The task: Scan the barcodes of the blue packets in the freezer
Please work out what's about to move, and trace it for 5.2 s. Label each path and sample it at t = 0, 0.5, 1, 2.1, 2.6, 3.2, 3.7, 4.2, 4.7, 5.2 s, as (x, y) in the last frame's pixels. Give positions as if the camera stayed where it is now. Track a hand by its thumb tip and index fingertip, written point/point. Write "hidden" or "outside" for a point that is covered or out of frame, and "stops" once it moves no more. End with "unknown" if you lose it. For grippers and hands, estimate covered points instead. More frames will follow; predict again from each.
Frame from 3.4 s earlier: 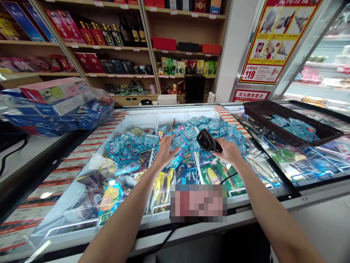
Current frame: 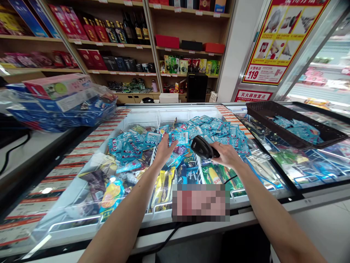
black barcode scanner: (203, 148) (205, 145) (199, 135) (205, 136) (205, 136) (202, 142) stops
small blue packet: hidden hidden hidden (186, 137) (184, 135) (181, 136) (181, 136) (182, 135) (181, 135) (175, 131)
left hand: (177, 141)/(175, 138) (171, 140)/(164, 128) (179, 144)/(180, 135) (191, 138)/(187, 128) (185, 142)/(180, 130) (179, 139)/(177, 132) (178, 138)/(176, 132) (178, 139)/(177, 132) (179, 137)/(177, 131) (171, 135)/(168, 127)
right hand: (212, 156)/(210, 148) (211, 154)/(210, 145) (208, 144)/(204, 132) (212, 144)/(210, 134) (211, 144)/(209, 134) (208, 149)/(207, 141) stops

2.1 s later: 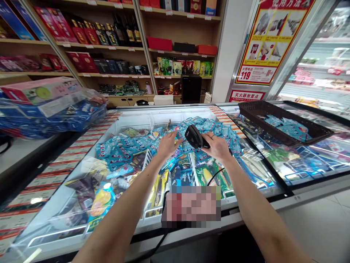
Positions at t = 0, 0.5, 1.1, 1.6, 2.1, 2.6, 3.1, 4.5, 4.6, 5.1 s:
black barcode scanner: (196, 138) (195, 138) (192, 144) (192, 143) (192, 144) (190, 144) (193, 143) (193, 142) (192, 142) (191, 144)
small blue packet: (178, 140) (175, 138) (172, 139) (172, 139) (173, 138) (172, 137) (166, 134) (170, 136) (171, 136) (172, 138)
left hand: (182, 140)/(178, 131) (176, 145)/(171, 133) (169, 141)/(167, 135) (169, 141)/(167, 135) (169, 142)/(167, 135) (170, 140)/(168, 133) (161, 138)/(158, 130) (169, 142)/(166, 134) stops
right hand: (202, 145)/(200, 136) (201, 146)/(200, 136) (199, 151)/(198, 143) (199, 151)/(198, 142) (199, 152)/(198, 143) (197, 152)/(197, 144) (199, 151)/(199, 142) (199, 149)/(199, 141) (199, 150)/(198, 141) (197, 152)/(196, 143)

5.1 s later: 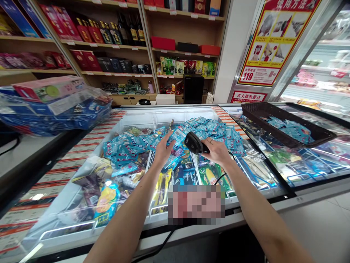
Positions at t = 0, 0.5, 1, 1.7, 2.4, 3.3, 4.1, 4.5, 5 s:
black barcode scanner: (196, 144) (195, 144) (195, 144) (194, 145) (203, 137) (201, 138) (199, 140) (199, 140) (196, 143)
left hand: (175, 141)/(173, 132) (175, 141)/(173, 132) (175, 141)/(174, 132) (176, 142)/(177, 133) (173, 141)/(172, 132) (186, 147)/(187, 145) (179, 144)/(174, 132) (170, 137)/(166, 133) (170, 137)/(166, 134)
right hand: (202, 151)/(201, 143) (201, 152)/(201, 144) (201, 152)/(201, 144) (200, 153)/(200, 144) (207, 146)/(208, 137) (206, 146)/(208, 139) (204, 148)/(205, 140) (205, 149)/(205, 140) (202, 151)/(202, 143)

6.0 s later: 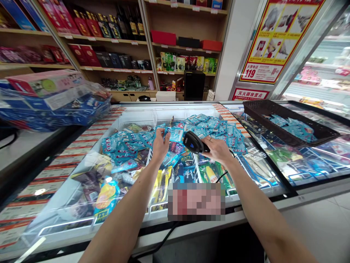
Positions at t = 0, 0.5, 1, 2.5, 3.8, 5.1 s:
black barcode scanner: (195, 143) (199, 138) (200, 138) (204, 134) (198, 140) (200, 138)
small blue packet: hidden hidden hidden (181, 138) (177, 134) (172, 131)
left hand: (170, 134)/(167, 132) (167, 134)/(160, 124) (172, 141)/(178, 140) (184, 143)/(183, 138) (173, 138)/(169, 130) (170, 136)/(164, 127)
right hand: (201, 151)/(201, 142) (205, 147)/(205, 139) (206, 146)/(205, 138) (209, 142)/(211, 135) (205, 149)/(204, 140) (205, 146)/(206, 138)

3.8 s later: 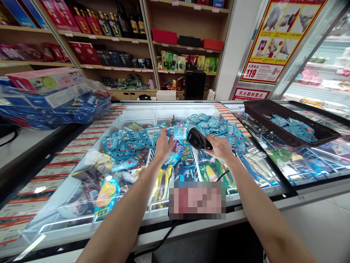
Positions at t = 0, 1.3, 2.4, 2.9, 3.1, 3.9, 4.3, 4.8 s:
black barcode scanner: (199, 140) (201, 137) (212, 129) (210, 131) (207, 132) (197, 141) stops
small blue packet: hidden hidden hidden (184, 137) (181, 135) (177, 133) stops
left hand: (174, 137)/(169, 129) (171, 135)/(165, 126) (192, 148)/(197, 138) (186, 141)/(185, 138) (183, 139)/(178, 130) (176, 136)/(169, 128) stops
right hand: (205, 148)/(204, 139) (206, 145)/(206, 137) (214, 136)/(218, 131) (213, 139)/(216, 132) (211, 141)/(214, 135) (204, 148)/(203, 141) stops

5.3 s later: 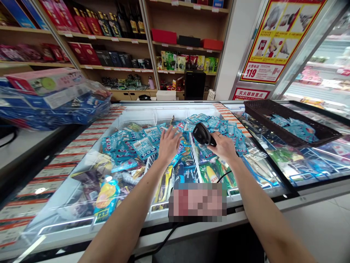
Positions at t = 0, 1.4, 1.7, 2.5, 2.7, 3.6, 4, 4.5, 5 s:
black barcode scanner: (203, 135) (209, 130) (209, 130) (208, 131) (206, 132) (205, 134) (205, 133) (205, 134) (197, 142)
small blue packet: hidden hidden hidden hidden (167, 123) (162, 121) (159, 113) (166, 131) (169, 134)
left hand: (180, 140)/(183, 132) (190, 140)/(188, 140) (190, 140)/(189, 135) (175, 131)/(171, 133) (175, 125)/(169, 123) (157, 121)/(153, 120) (153, 115)/(151, 114) (165, 135)/(163, 134) (164, 135)/(162, 133)
right hand: (208, 144)/(209, 136) (213, 138)/(216, 132) (212, 139)/(215, 132) (211, 140)/(214, 133) (210, 140)/(213, 134) (208, 142)/(211, 136) (208, 142)/(211, 135) (208, 142)/(212, 136) (204, 150)/(203, 141)

